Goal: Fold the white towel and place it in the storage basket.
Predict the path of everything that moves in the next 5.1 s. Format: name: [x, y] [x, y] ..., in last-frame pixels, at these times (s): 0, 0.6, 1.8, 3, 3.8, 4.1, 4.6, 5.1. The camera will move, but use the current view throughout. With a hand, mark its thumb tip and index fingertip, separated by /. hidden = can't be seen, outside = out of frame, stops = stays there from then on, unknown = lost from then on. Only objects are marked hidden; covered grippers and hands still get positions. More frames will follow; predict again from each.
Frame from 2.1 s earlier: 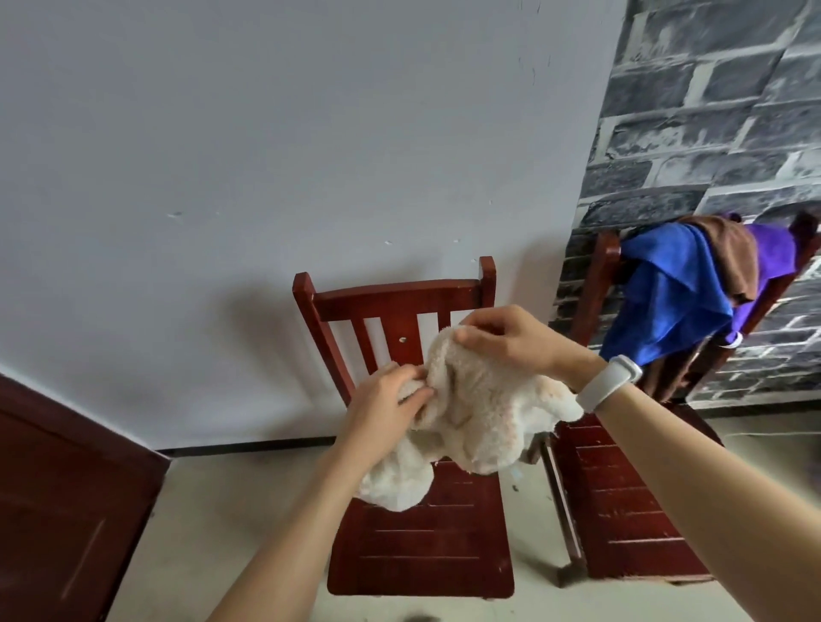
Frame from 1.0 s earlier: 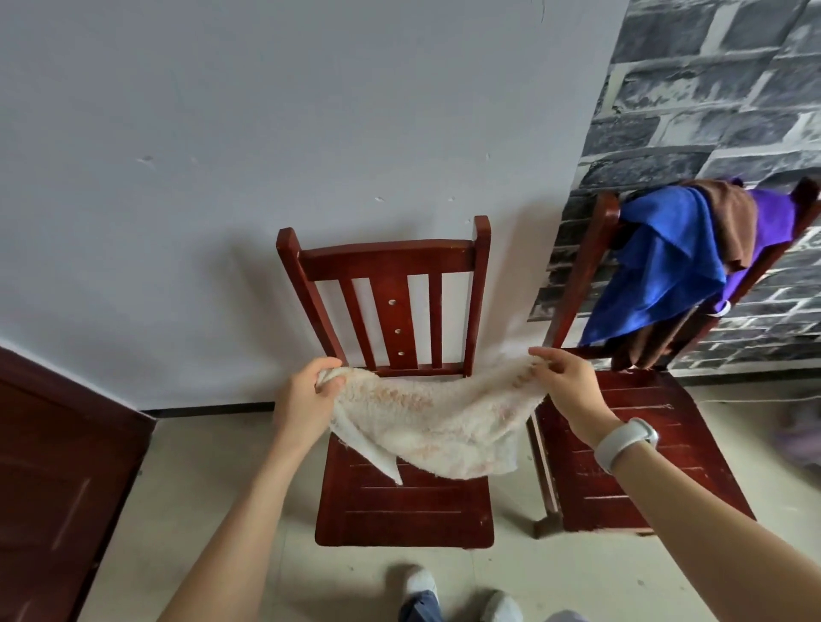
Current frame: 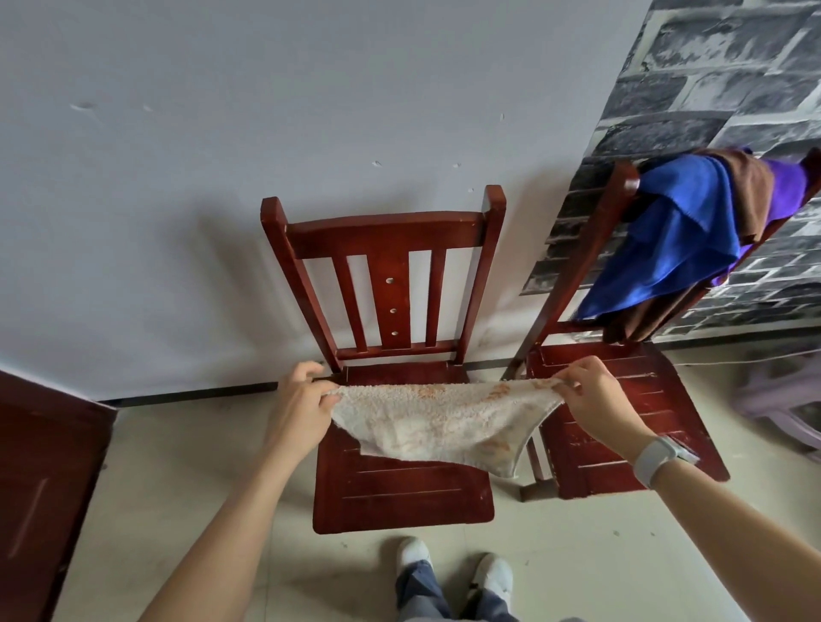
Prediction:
white towel with orange leaf pattern: [439, 421] [409, 440] [410, 429] [395, 434] stops
left hand: [331, 389]/[333, 382] [310, 433]/[318, 434] [345, 425]/[338, 423] [321, 461]/[319, 444] [367, 457]/[359, 455] [378, 499]/[372, 495] [343, 493]/[341, 500] [329, 513]/[323, 517]
right hand: [557, 383]/[553, 381] [530, 435]/[519, 437] [472, 415]/[471, 412] [469, 470]/[465, 473] [455, 487]/[456, 496] [458, 490]/[459, 504] [465, 491]/[463, 502] [458, 495]/[452, 497]

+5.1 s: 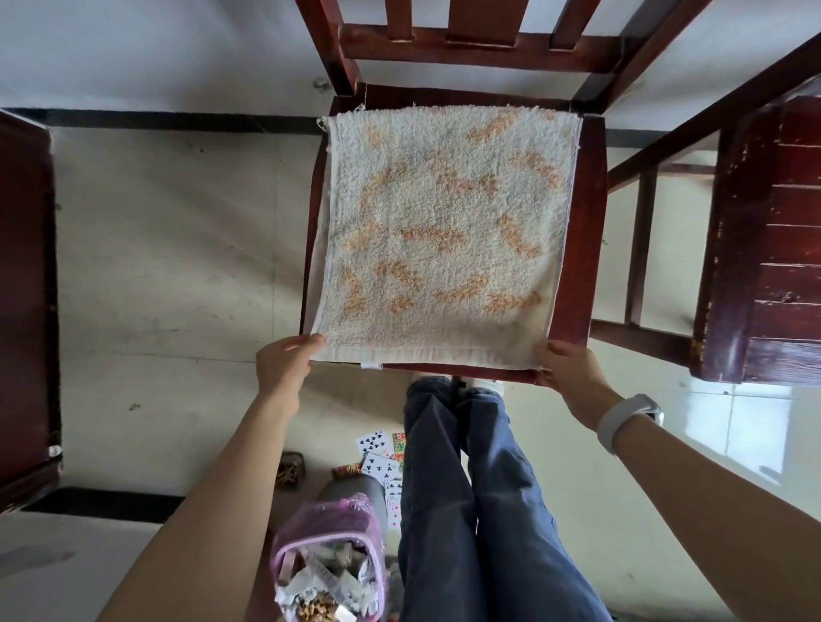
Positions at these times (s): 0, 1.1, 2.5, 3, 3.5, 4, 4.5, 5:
white towel with orange leaf pattern: [444, 237] [536, 238] [552, 56] outside hidden [491, 412] [468, 249] [470, 218]
left hand: [323, 336]/[315, 337] [129, 136]/[129, 144] outside outside unknown
right hand: [532, 346]/[523, 348] outside outside unknown

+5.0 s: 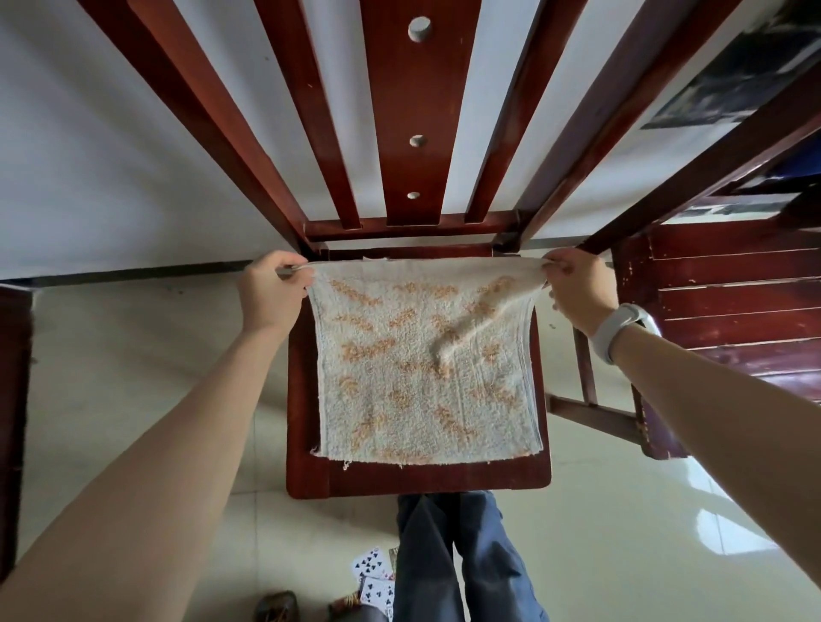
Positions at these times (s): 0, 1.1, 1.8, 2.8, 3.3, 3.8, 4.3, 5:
white towel with orange leaf pattern: [426, 359] [424, 346] [428, 344] [428, 343] [423, 384] [424, 382] [423, 347] [423, 335]
left hand: [304, 268]/[303, 261] [425, 393]/[399, 350] [423, 403]/[397, 364] [350, 449]/[354, 445] [341, 496]/[347, 497] [339, 426]/[342, 418] [334, 303]/[333, 286] [327, 278]/[326, 274]
right hand: [553, 261]/[541, 255] [543, 342]/[535, 348] [499, 300]/[501, 266] [516, 444]/[511, 440] [540, 480]/[526, 472] [533, 439]/[528, 442] [518, 293]/[518, 293] [525, 284]/[526, 286]

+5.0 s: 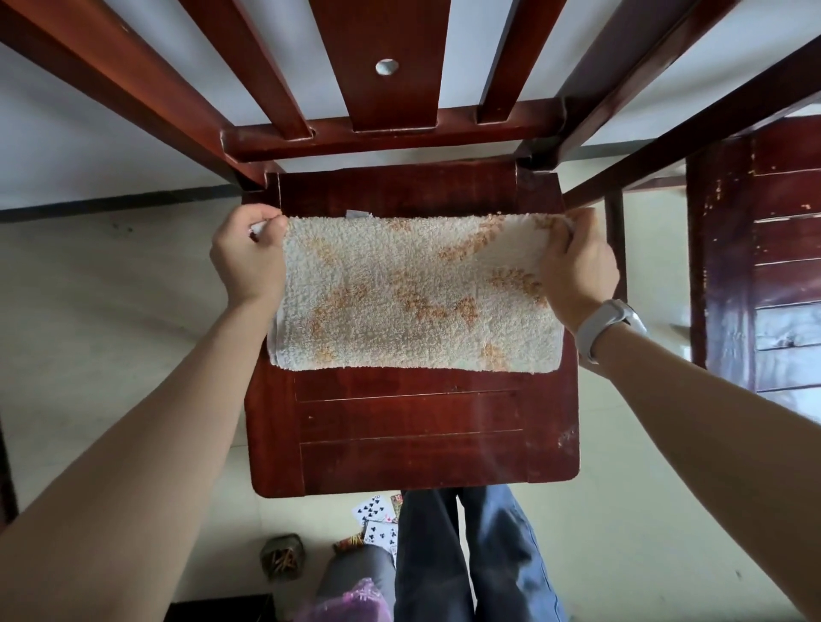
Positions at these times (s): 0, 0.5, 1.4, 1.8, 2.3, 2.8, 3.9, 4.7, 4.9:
white towel with orange leaf pattern: [417, 295] [410, 294] [420, 299] [415, 298] [346, 298] [341, 302] [332, 296] [486, 444] outside
left hand: [276, 216]/[276, 211] [393, 286]/[377, 234] [399, 346]/[386, 293] [399, 349]/[381, 297] [287, 343]/[293, 329] [289, 330]/[287, 321] [310, 323]/[273, 293] [394, 413]/[404, 396] [743, 616]/[658, 464]
right hand: [566, 219]/[566, 221] [423, 288]/[417, 243] [549, 297]/[558, 305] [534, 304]/[532, 325] [355, 283]/[362, 278] [327, 224]/[326, 193] [358, 283]/[351, 236] [557, 435]/[556, 373] outside

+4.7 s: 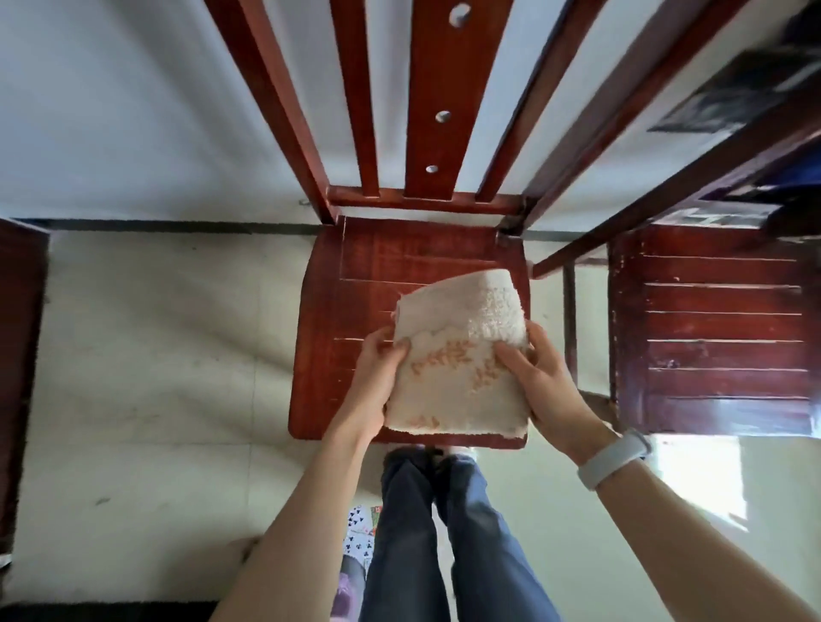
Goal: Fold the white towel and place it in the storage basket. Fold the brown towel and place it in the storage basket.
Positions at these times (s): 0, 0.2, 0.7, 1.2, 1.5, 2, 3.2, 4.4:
white towel with orange leaf pattern: [459, 357] [604, 421] outside outside outside outside outside hidden
left hand: [412, 339]/[417, 335] [549, 378]/[528, 335] outside outside outside outside outside outside
right hand: [493, 343]/[497, 320] [672, 423]/[683, 375] outside outside outside outside outside outside

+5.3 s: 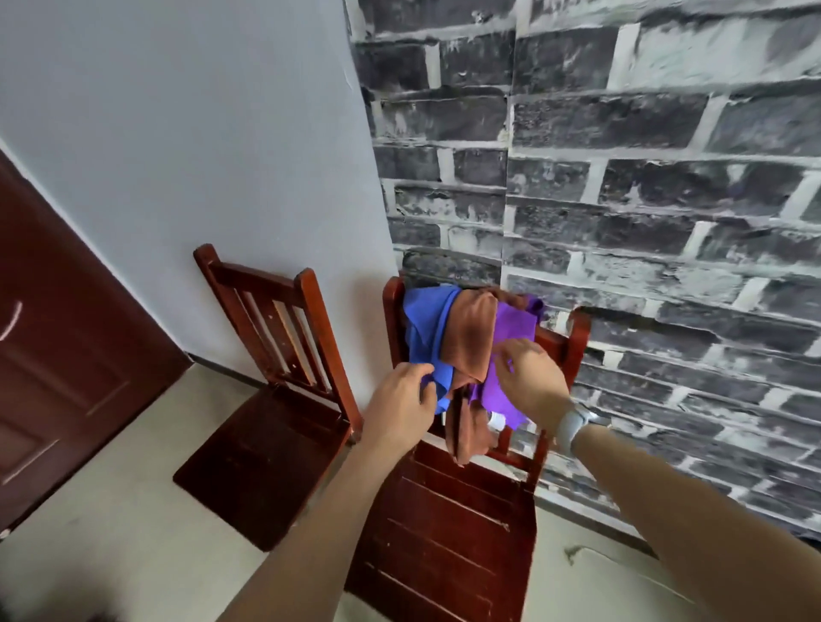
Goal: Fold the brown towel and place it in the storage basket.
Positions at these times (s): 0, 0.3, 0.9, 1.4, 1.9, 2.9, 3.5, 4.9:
brown towel: [470, 349] [474, 353] [479, 321] [470, 353] [485, 297] [463, 302] [469, 416] [499, 535]
left hand: [428, 381]/[428, 364] [431, 318]/[436, 295] [441, 304]/[436, 300] [425, 289]/[420, 293] [436, 287]/[432, 286] [441, 237]/[446, 238] [448, 375]/[453, 373] [425, 477]/[429, 442]
right hand: [500, 358]/[494, 351] [468, 310]/[477, 289] [489, 266]/[481, 270] [462, 329]/[475, 295] [506, 216]/[501, 217] [511, 317]/[506, 299] [468, 368]/[472, 373] [640, 539]/[645, 550]

